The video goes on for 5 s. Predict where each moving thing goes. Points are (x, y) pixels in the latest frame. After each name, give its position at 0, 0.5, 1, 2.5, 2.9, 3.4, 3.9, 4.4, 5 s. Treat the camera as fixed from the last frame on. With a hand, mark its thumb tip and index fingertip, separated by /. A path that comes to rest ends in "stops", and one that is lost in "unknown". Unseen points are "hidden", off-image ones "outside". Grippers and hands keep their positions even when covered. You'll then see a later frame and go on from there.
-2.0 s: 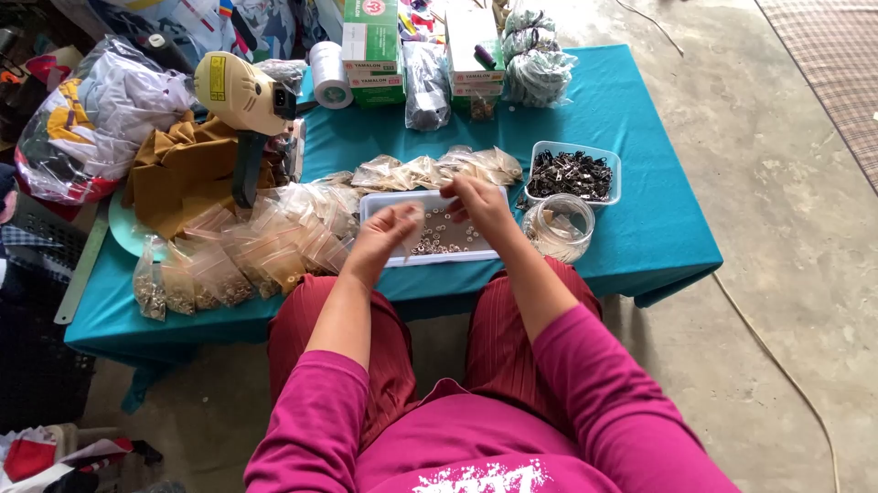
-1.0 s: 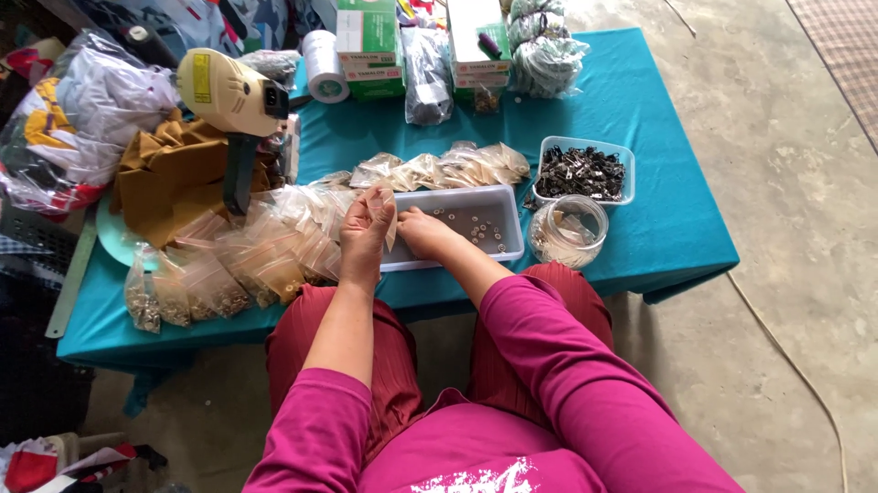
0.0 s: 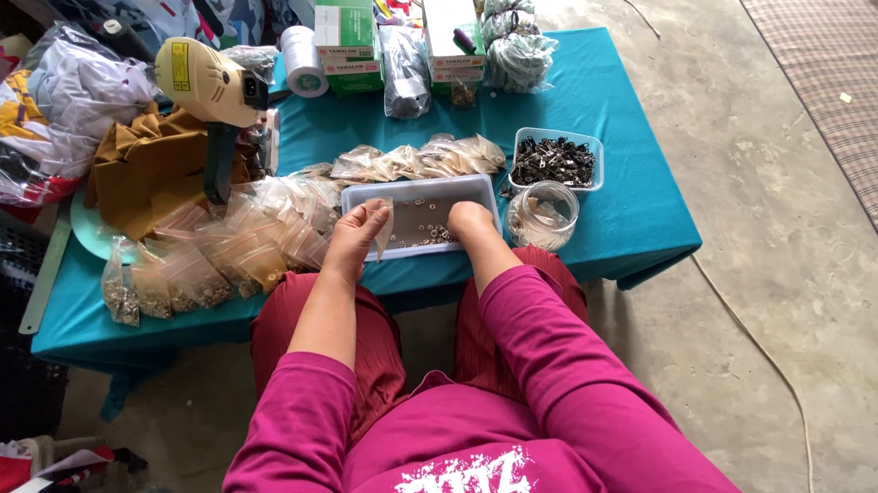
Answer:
small clear zip bag: (381, 227) (386, 227) (384, 224) (400, 223) stops
left hand: (385, 209)/(381, 200) (396, 212)/(390, 201) (391, 208)/(386, 193) (414, 231)/(404, 208) stops
right hand: (455, 222)/(461, 221) (417, 243)/(428, 232) (431, 251)/(435, 235) (426, 213)/(416, 196) (421, 221)/(409, 199) (415, 215)/(407, 204) (418, 211)/(407, 202) (423, 210)/(404, 205) (411, 206)/(394, 199)

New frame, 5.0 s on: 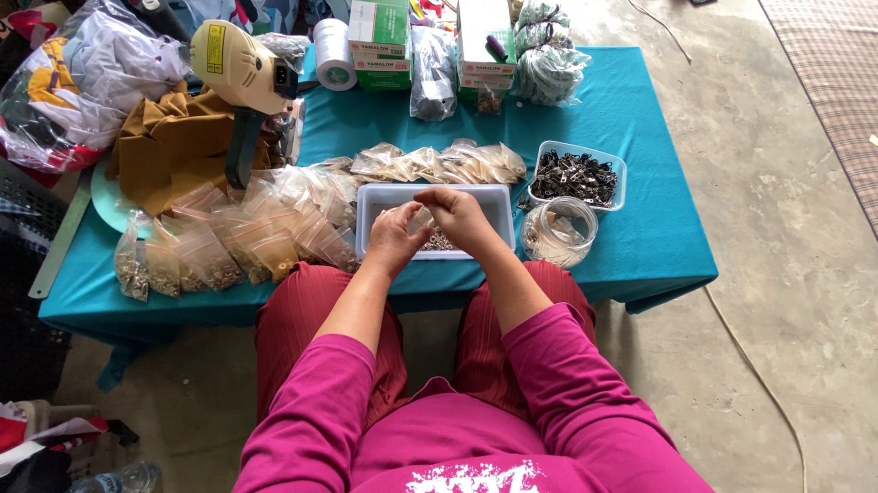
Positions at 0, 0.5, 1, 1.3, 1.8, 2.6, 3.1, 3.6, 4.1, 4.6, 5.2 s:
small clear zip bag: (418, 220) (394, 203) stops
left hand: (430, 231)/(421, 207) (413, 206)/(395, 184) (407, 199)/(387, 180) (405, 201)/(388, 182) stops
right hand: (430, 206)/(414, 197) (441, 204)/(429, 197) (425, 209)/(417, 208) (432, 216)/(432, 217) (449, 222)/(444, 224) (444, 207)/(440, 211) (419, 237)/(421, 239) (424, 239)/(454, 226) (428, 244)/(446, 233) (448, 247)/(449, 235) (443, 208)/(445, 193)

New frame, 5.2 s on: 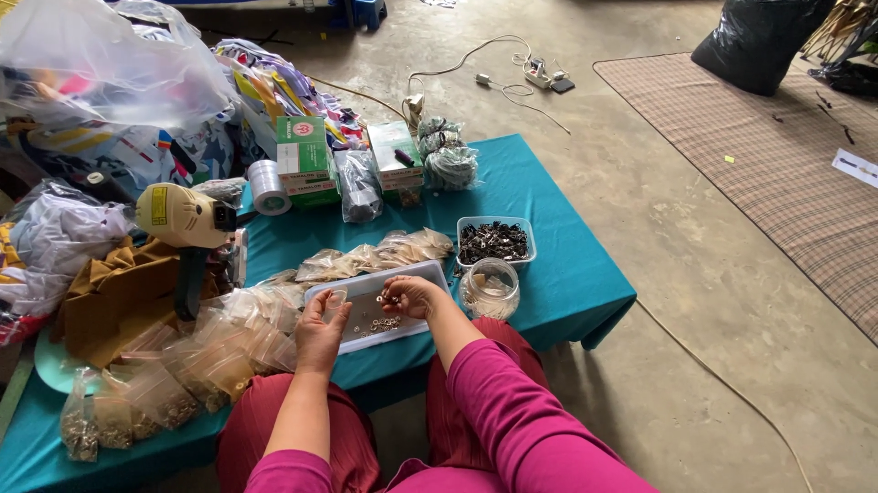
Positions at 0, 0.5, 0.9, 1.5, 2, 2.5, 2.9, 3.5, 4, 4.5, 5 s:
small clear zip bag: (333, 305) (339, 306) (335, 302) (339, 303) (353, 307) (354, 303) stops
handful of small metal rings: (390, 297) (405, 292) (410, 293) (407, 296) hidden hidden hidden hidden hidden hidden hidden
left hand: (350, 303)/(333, 291) (357, 307)/(339, 292) (353, 303)/(336, 289) (357, 305)/(339, 290) (372, 310)/(355, 291) (373, 306)/(354, 287) (377, 309)/(360, 289) stops
right hand: (386, 297)/(385, 284) (396, 286)/(397, 274) (400, 293)/(396, 276) (395, 293)/(393, 280) (390, 304)/(383, 295) (385, 285)/(374, 276) (376, 285)/(364, 275) (371, 293)/(358, 286) stops

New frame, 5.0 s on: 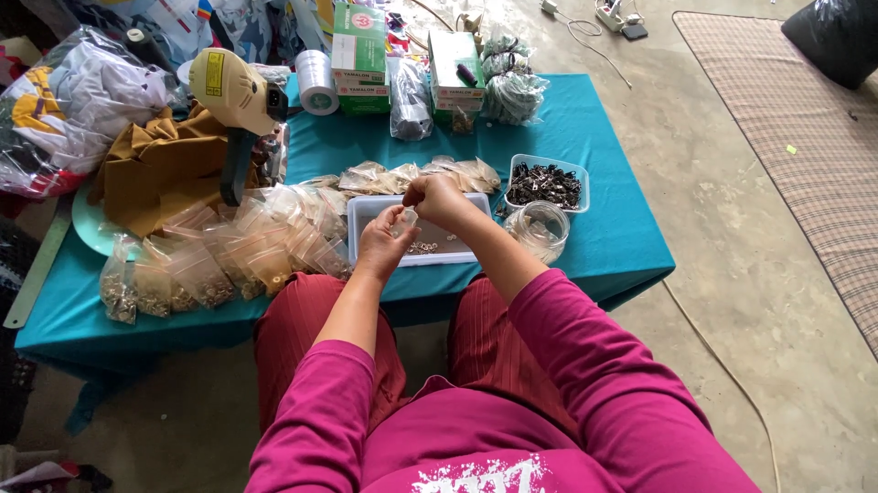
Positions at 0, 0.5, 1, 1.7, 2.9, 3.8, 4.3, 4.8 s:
small clear zip bag: (403, 222) (404, 222) (404, 223) (386, 214) (373, 210) stops
left hand: (420, 231)/(408, 211) (420, 232)/(408, 211) (419, 232)/(407, 212) (405, 218)/(388, 199) (391, 215)/(371, 197) stops
right hand: (417, 209)/(401, 205) (415, 206)/(402, 203) (413, 204)/(396, 202) (438, 225)/(430, 223) (431, 233)/(429, 234) (427, 225)/(422, 231) (385, 244)/(404, 251) (412, 250)/(431, 231)

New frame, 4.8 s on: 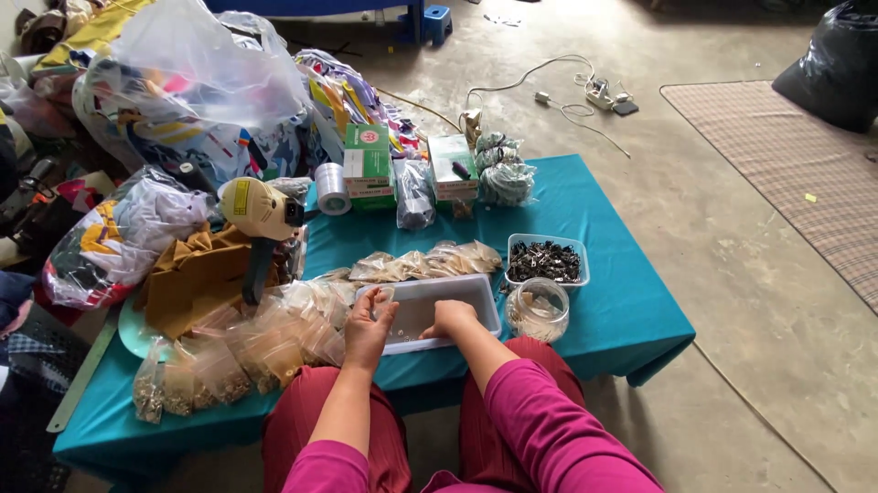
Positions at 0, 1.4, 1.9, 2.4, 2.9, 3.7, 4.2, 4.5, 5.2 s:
small clear zip bag: (381, 301) (383, 304) (383, 304) (386, 305) (388, 305) (406, 307) stops
handful of small metal rings: hidden hidden (444, 325) (447, 301) (442, 317) hidden hidden hidden hidden
left hand: (398, 305)/(381, 289) (400, 308)/(384, 291) (399, 307)/(384, 291) (401, 308)/(386, 291) (404, 309)/(389, 292) (419, 319)/(405, 297) stops
right hand: (420, 336)/(439, 315) (440, 341)/(440, 331) (436, 329)/(430, 319) (438, 288)/(436, 279) (438, 317)/(431, 304) (427, 292)/(416, 282) (422, 301)/(412, 293) (419, 299)/(407, 298) (416, 292)/(400, 295)

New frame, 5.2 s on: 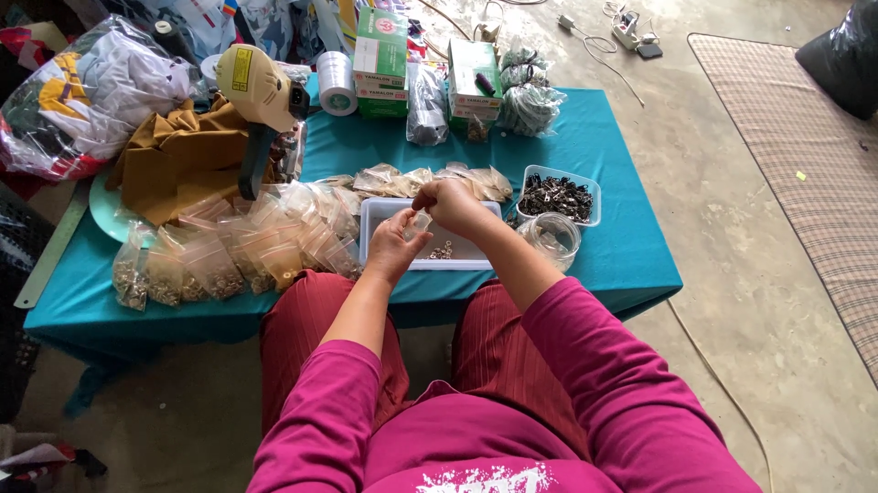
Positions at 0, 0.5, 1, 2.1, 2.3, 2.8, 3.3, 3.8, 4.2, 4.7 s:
small clear zip bag: (416, 226) (416, 226) (415, 224) (435, 239) (434, 246) (436, 290) (472, 241) (479, 173) (488, 175) (488, 175)
left hand: (429, 236)/(417, 214) (428, 237)/(417, 214) (430, 236)/(419, 211) (434, 267)/(437, 253) (437, 272)/(440, 260) (420, 307)/(408, 267) (428, 330)/(425, 308) (438, 325)/(437, 310) (446, 329)/(445, 315) (458, 334)/(461, 319)
right hand: (427, 206)/(410, 207) (418, 171)/(398, 179) (435, 197)/(424, 178) (444, 225)/(444, 222) (440, 231)/(440, 228) (443, 284)/(442, 278) (486, 234)/(480, 233) (474, 157)/(471, 152) (524, 195)/(518, 193) (534, 232)/(528, 236)

